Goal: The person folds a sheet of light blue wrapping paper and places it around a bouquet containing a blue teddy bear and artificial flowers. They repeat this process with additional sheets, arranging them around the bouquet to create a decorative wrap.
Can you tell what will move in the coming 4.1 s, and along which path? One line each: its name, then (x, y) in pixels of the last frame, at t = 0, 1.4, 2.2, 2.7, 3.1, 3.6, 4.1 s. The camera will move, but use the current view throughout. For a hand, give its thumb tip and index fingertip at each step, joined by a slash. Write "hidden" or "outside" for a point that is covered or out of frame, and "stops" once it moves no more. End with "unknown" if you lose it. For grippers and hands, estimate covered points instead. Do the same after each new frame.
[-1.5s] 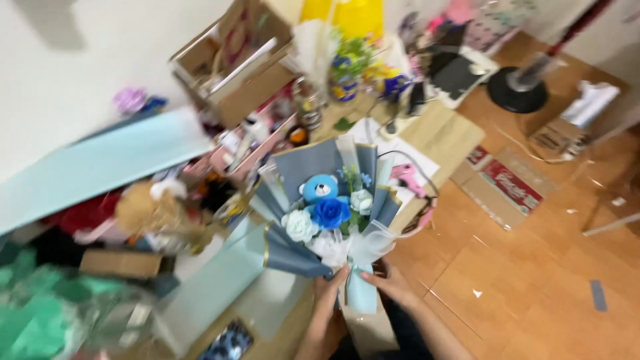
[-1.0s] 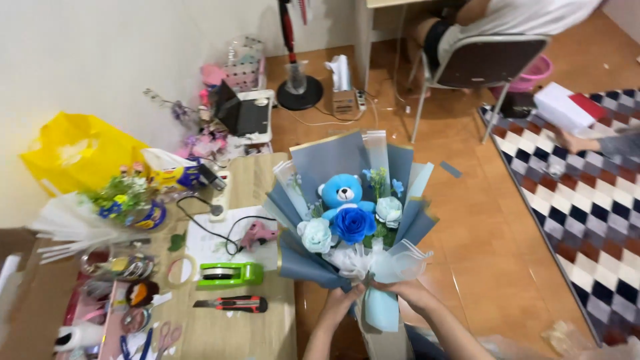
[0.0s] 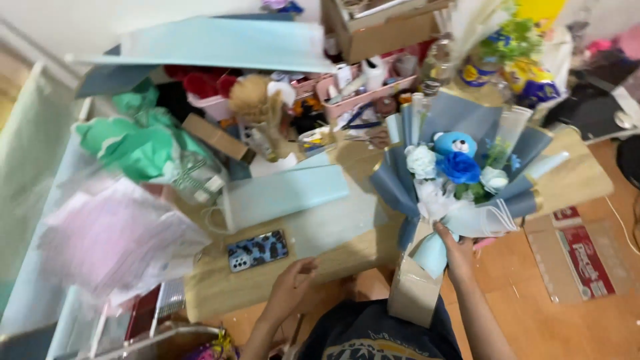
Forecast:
blue teddy bear flower bouquet: (452, 182) (377, 163) stops
light blue wrapping paper sheet: (335, 222) (328, 235) (429, 234) (433, 235) (482, 249) (518, 321) outside
left hand: (313, 273)/(314, 260) (278, 263)/(254, 256) (385, 232)/(375, 222) (385, 226)/(380, 226) (451, 228)/(470, 230) (497, 311)/(503, 300) outside
right hand: (438, 224)/(456, 215) (360, 235)/(350, 228) (457, 251)/(461, 246) (479, 254)/(483, 250) (507, 288)/(508, 264) (483, 358)/(490, 328) outside

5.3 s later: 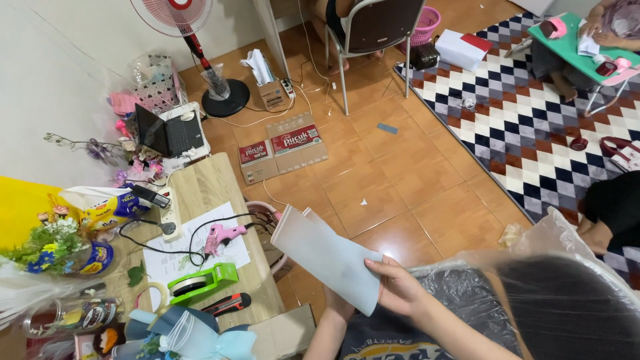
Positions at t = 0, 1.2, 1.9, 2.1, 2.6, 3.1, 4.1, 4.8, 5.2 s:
light blue wrapping paper sheet: (328, 258) (286, 283) (285, 271) (283, 264) (284, 273) (279, 273) (246, 335) (243, 318) (256, 288)
left hand: (311, 254)/(337, 238) (268, 300)/(291, 271) (271, 295)/(270, 277) (285, 277)/(282, 268) (295, 272)/(292, 261) (273, 290)/(274, 273) (251, 353)/(245, 347) (249, 328)/(240, 328) (264, 300)/(255, 295)
right hand: (365, 263)/(347, 254) (308, 309)/(301, 302) (323, 246)/(313, 236) (323, 265)/(308, 266) (321, 310)/(308, 307) (285, 269)/(278, 248) (254, 317)/(241, 315) (257, 307)/(251, 302) (276, 286)/(267, 277)

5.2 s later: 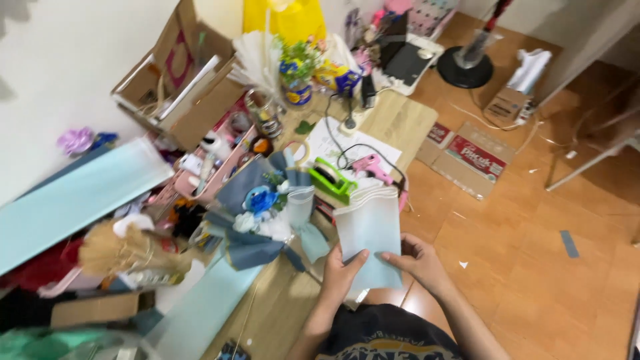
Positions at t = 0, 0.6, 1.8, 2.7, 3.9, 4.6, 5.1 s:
light blue wrapping paper sheet: (369, 238) (443, 295) (438, 278) (441, 274) (439, 288) stops
left hand: (366, 252)/(359, 239) (436, 308)/(431, 302) (428, 294)/(416, 284) (435, 294)/(429, 288) (430, 306)/(398, 286) (435, 305)/(418, 293) (433, 307)/(426, 288)
right hand: (383, 256)/(382, 242) (445, 322)/(449, 312) (458, 312)/(451, 304) (451, 305)/(448, 310) (437, 316)/(445, 328) (434, 307)/(438, 307) (430, 309)/(434, 301)

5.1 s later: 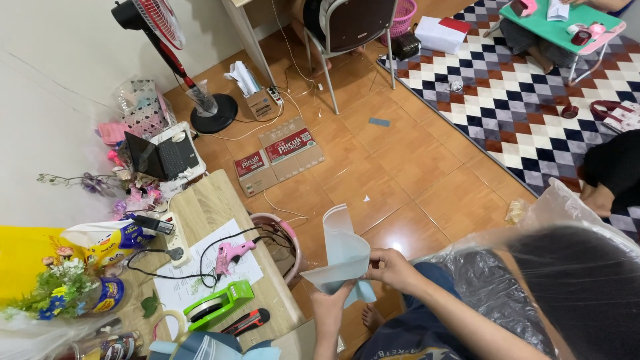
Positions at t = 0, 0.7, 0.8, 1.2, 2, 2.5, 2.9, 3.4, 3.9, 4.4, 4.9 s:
light blue wrapping paper sheet: (344, 257) (340, 257) (334, 251) (326, 256) (298, 318) (268, 357) (279, 349) (282, 355) outside outside outside
left hand: (355, 276)/(342, 270) (357, 274)/(349, 274) (351, 269)/(342, 270) (332, 278)/(321, 271) (306, 340)/(295, 335) outside (284, 359)/(284, 357) (290, 359)/outside outside outside outside
right hand: (359, 276)/(354, 269) (360, 272)/(372, 270) (364, 264)/(356, 249) (343, 273)/(322, 244) (298, 313)/(298, 320) (289, 340)/(289, 335) (297, 338)/(297, 330) (302, 345)/(299, 337) (308, 349)/(311, 340) (308, 349)/(309, 342) outside

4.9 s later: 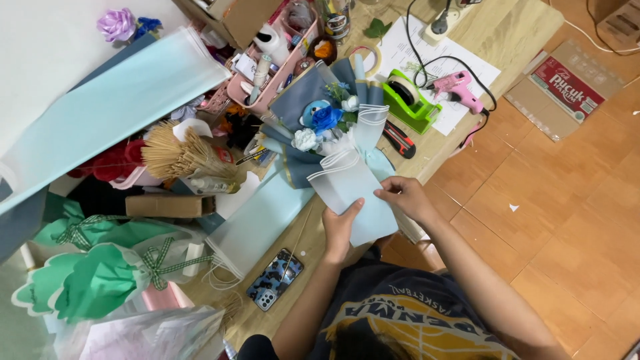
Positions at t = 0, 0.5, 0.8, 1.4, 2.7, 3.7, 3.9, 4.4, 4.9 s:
light blue wrapping paper sheet: (353, 196) (344, 178) (338, 181) (344, 174) (368, 201) (378, 205) (371, 206) (354, 210) (370, 208)
left hand: (368, 199)/(355, 193) (353, 176)/(340, 177) (350, 175)/(342, 182) (353, 166)/(345, 181) (375, 208)/(363, 197) (381, 215)/(372, 218) (377, 215)/(367, 217) (365, 216)/(354, 209) (384, 211)/(373, 199)
right hand: (374, 194)/(377, 191) (367, 162)/(369, 159) (415, 155)/(416, 150) (368, 165)/(373, 164) (387, 207)/(389, 205) (391, 219)/(394, 216) (380, 215)/(385, 211) (360, 216)/(362, 210) (378, 217)/(378, 207)

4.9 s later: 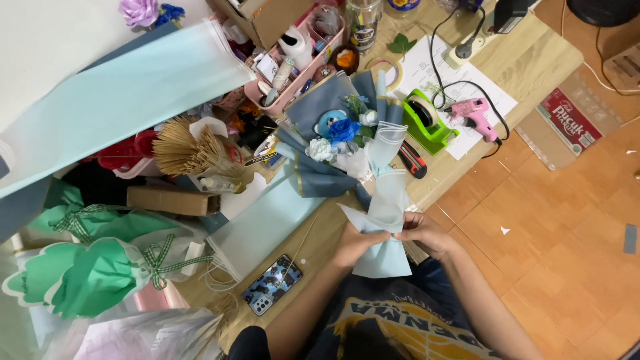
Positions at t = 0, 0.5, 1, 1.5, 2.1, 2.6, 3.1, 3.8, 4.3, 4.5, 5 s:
light blue wrapping paper sheet: (381, 228) (357, 207) (384, 233) (396, 218) (387, 226) (361, 216) (396, 200) (400, 196) (400, 200) (410, 199) (522, 191)
left hand: (398, 234)/(385, 219) (358, 219)/(347, 220) (363, 248)/(358, 231) (399, 241)/(383, 232) (386, 249)/(374, 238) (380, 228)/(360, 225) (398, 220)/(388, 215) (393, 212)/(383, 207) (403, 208)/(392, 208) (420, 202)/(406, 200) (537, 207)/(519, 199)
right hand: (388, 238)/(388, 227) (369, 242)/(359, 209) (412, 238)/(387, 246) (448, 202)/(443, 213) (409, 232)/(413, 239) (413, 185)/(395, 170) (407, 214)/(401, 200) (412, 208)/(406, 194) (412, 205)/(407, 198) (426, 204)/(424, 199) (527, 207)/(524, 201)

